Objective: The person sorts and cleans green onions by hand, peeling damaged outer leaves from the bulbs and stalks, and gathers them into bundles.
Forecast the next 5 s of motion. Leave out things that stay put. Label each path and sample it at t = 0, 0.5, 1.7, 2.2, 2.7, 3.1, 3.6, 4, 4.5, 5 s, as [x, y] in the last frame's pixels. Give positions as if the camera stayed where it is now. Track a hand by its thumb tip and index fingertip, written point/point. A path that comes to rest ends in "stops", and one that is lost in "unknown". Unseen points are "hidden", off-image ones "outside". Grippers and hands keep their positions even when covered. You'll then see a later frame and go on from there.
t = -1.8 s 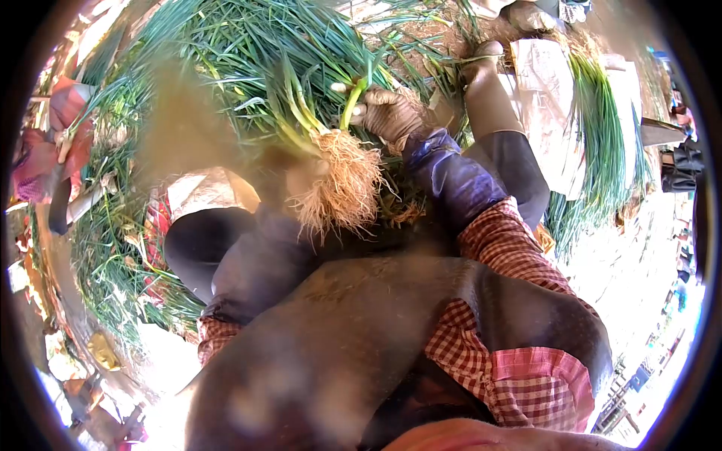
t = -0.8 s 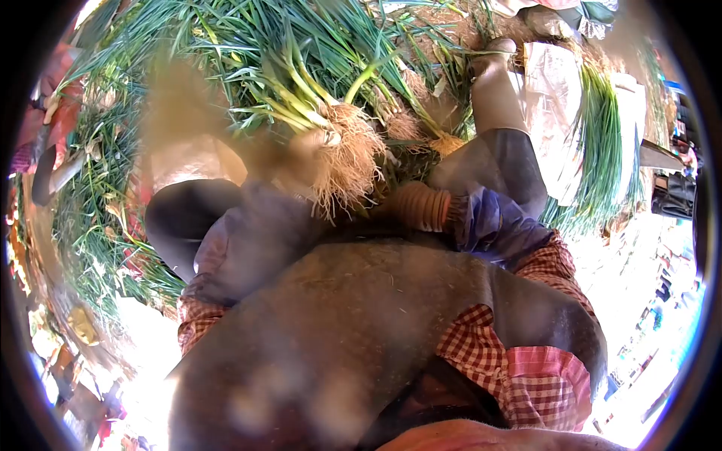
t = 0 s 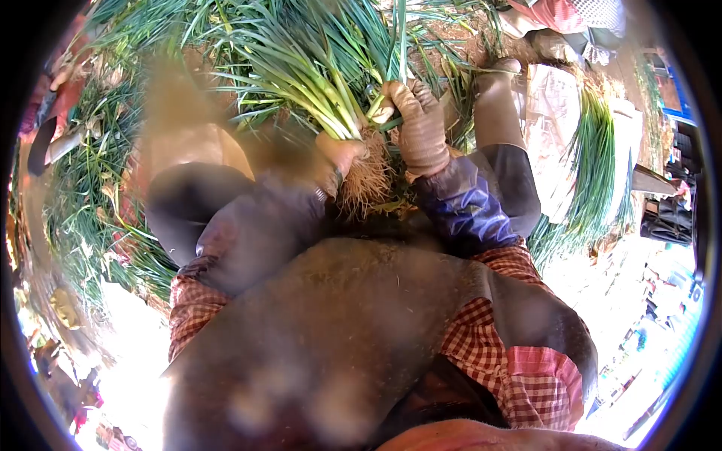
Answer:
large bunch of green onions: [318, 92] [305, 90] [341, 82] [359, 78] [343, 99] [336, 99] [328, 93] [328, 89] [331, 92] [318, 76]
long green onion leaf: [402, 51] [488, 97] hidden hidden hidden hidden hidden hidden hidden hidden
single green onion: hidden hidden [411, 48] [382, 54] [408, 67] [419, 66] [399, 73] [399, 68] [385, 44] [347, 39]
left hand: [362, 147]/[362, 131] [347, 134]/[344, 125] [365, 135]/[384, 117] [368, 152]/[388, 153] [370, 155]/[384, 150] [370, 157]/[382, 127] [365, 145]/[375, 124] [348, 138]/[365, 121] [360, 140]/[382, 140] [343, 131]/[368, 106]
right hand: [400, 86]/[390, 89] [493, 85]/[494, 80] [443, 114]/[444, 115] [386, 112]/[376, 102] [399, 75]/[394, 86] [412, 77]/[416, 78] [446, 72]/[439, 75] [421, 99]/[398, 85] [364, 103]/[371, 105] [405, 156]/[401, 144]

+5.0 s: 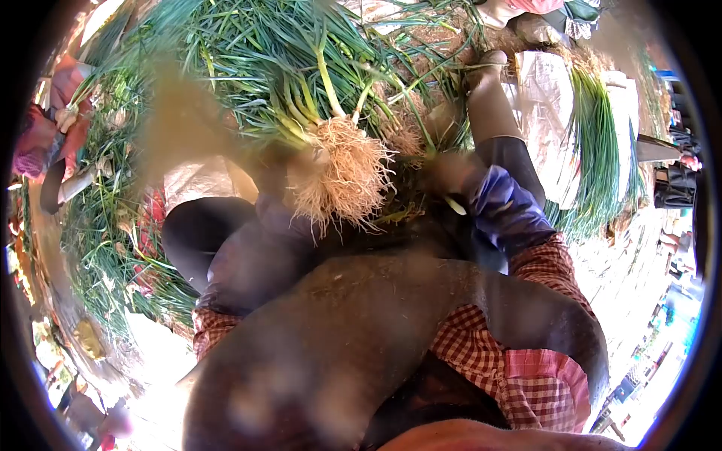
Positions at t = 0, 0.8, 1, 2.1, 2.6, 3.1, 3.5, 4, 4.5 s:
large bunch of green onions: [302, 104] [329, 120] [328, 119] [332, 120] [338, 99] [352, 89] [330, 186] [326, 165] [274, 115]
single green onion: [323, 65] [358, 81] [367, 84] [374, 83] hidden hidden hidden hidden hidden
left hand: [331, 151]/[354, 124] [357, 167]/[368, 154] [363, 169]/[370, 155] [358, 157]/[381, 150] [378, 136]/[373, 124] [354, 107]/[391, 103] [291, 153]/[348, 150] [296, 117]/[329, 116] [303, 78]/[329, 68]
right hand: [401, 165]/[397, 154] [375, 87]/[381, 95] [381, 101]/[386, 99] [424, 140]/[416, 129] [421, 136]/[407, 108] [491, 160]/[454, 113] [398, 255]/[380, 185] [409, 232]/[414, 127] [403, 184]/[363, 186]

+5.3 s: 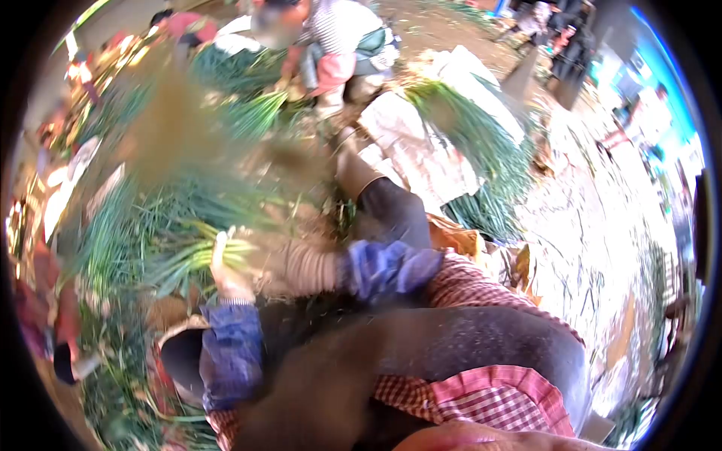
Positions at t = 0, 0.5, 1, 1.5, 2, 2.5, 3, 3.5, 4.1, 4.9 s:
large bunch of green onions: [203, 254] [205, 245] [206, 279] [232, 333] [225, 357] [235, 358] [237, 350] [233, 351] [142, 340] [157, 334]
left hand: [218, 239]/[233, 231] [204, 263]/[220, 241] [224, 350]/[247, 316] outside/[229, 418] outside outside/[237, 445] outside/[249, 449] outside/[215, 444] [68, 371]/[58, 382] [77, 364]/[73, 337]
right hand: [268, 289]/[243, 261] [317, 265]/[321, 254] [262, 278]/[227, 281] [319, 162]/[311, 167] [316, 178]/[320, 157] [282, 233]/[267, 224] [295, 240]/[279, 229] [304, 221]/[296, 214] [317, 187]/[307, 172] [293, 236]/[280, 233]

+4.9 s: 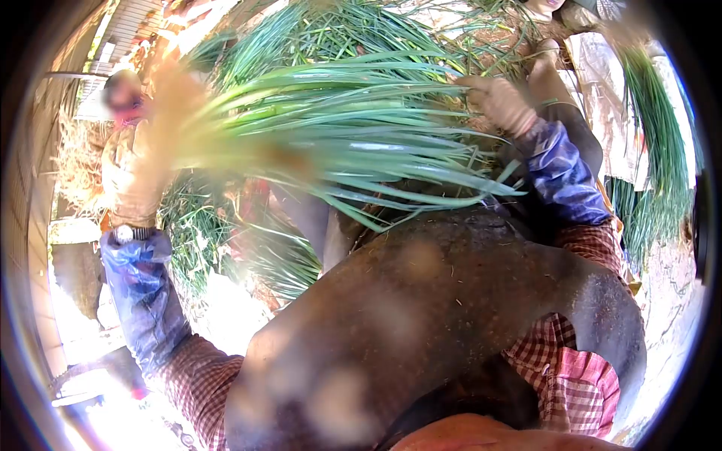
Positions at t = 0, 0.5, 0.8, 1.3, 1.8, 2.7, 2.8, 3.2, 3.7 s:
large bunch of green onions: [276, 126] [300, 136] [297, 141] [295, 150] [276, 134] [274, 158] [276, 160] [270, 139] [251, 105]
left hand: [162, 140]/[169, 112] [165, 142]/[172, 107] [170, 143]/[177, 107] [164, 168]/[163, 135] [180, 120]/[183, 86] [140, 181]/[126, 160] [136, 182]/[122, 161] [130, 191]/[119, 164] [130, 189]/[124, 172]
right hand: [472, 99]/[459, 89] [470, 96]/[458, 82] [400, 112]/[392, 99] [516, 92]/[511, 81] [355, 147]/[343, 117] [498, 85]/[493, 75] [494, 64]/[484, 52] [478, 82]/[472, 72] [465, 75]/[446, 54]

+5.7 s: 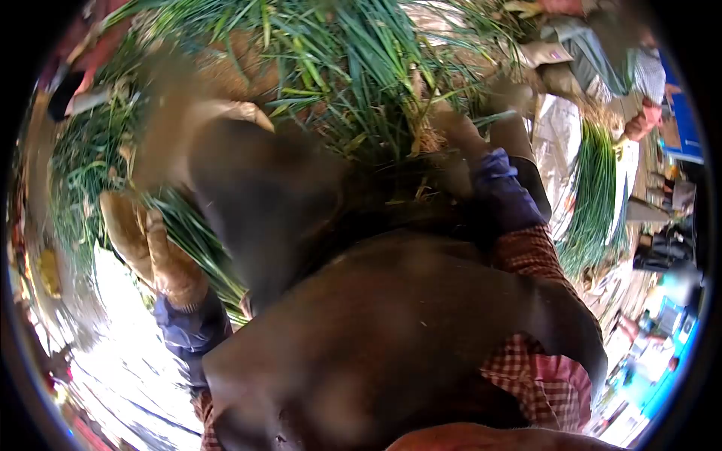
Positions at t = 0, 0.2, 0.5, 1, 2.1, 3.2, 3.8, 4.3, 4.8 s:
small bunch of green onions: hidden hidden hidden hidden [417, 59] [406, 59] [421, 74] [421, 59] [412, 102]
long green onion leaf: hidden hidden hidden hidden hidden [428, 124] [408, 126] stops
left hand: [166, 219]/[128, 203] [334, 85]/[345, 57] [411, 116]/[410, 106] [406, 108]/[405, 98] [414, 113]/[415, 110] [380, 85]/[393, 88] [414, 126]/[413, 119] [411, 125]/[408, 118] [404, 122]/[399, 117]
right hand: [438, 125]/[436, 121] [432, 103]/[431, 102] [426, 108]/[428, 110] [417, 125]/[416, 122] [433, 58]/[428, 58] [423, 159]/[418, 158] [429, 66]/[431, 74] [427, 81]/[429, 81] [414, 92]/[418, 93]

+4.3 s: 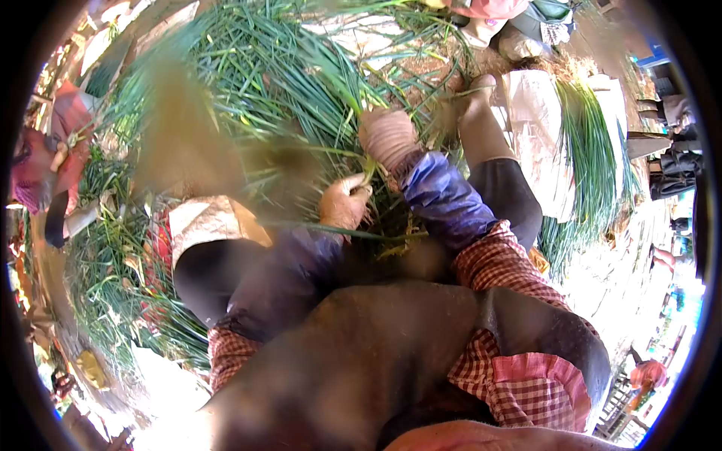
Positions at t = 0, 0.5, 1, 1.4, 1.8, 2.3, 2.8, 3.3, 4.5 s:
small bunch of green onions: [357, 110] [365, 156] [357, 126] [362, 126] [355, 117] [355, 125] [363, 137] [354, 129] [299, 138]
left hand: [368, 189]/[364, 179] [361, 186]/[356, 181] [350, 175]/[352, 168] [359, 180]/[368, 175] [365, 180]/[374, 179] [353, 178]/[362, 179] [357, 180]/[363, 169] [360, 179]/[362, 170] [333, 164]/[334, 156]
right hand: [371, 131]/[374, 128] [366, 142]/[370, 140] [379, 118]/[376, 125] [376, 139]/[352, 122] [363, 144]/[348, 141] [368, 194]/[349, 183] [369, 199]/[357, 184] [362, 157]/[363, 165] [385, 143]/[397, 144]

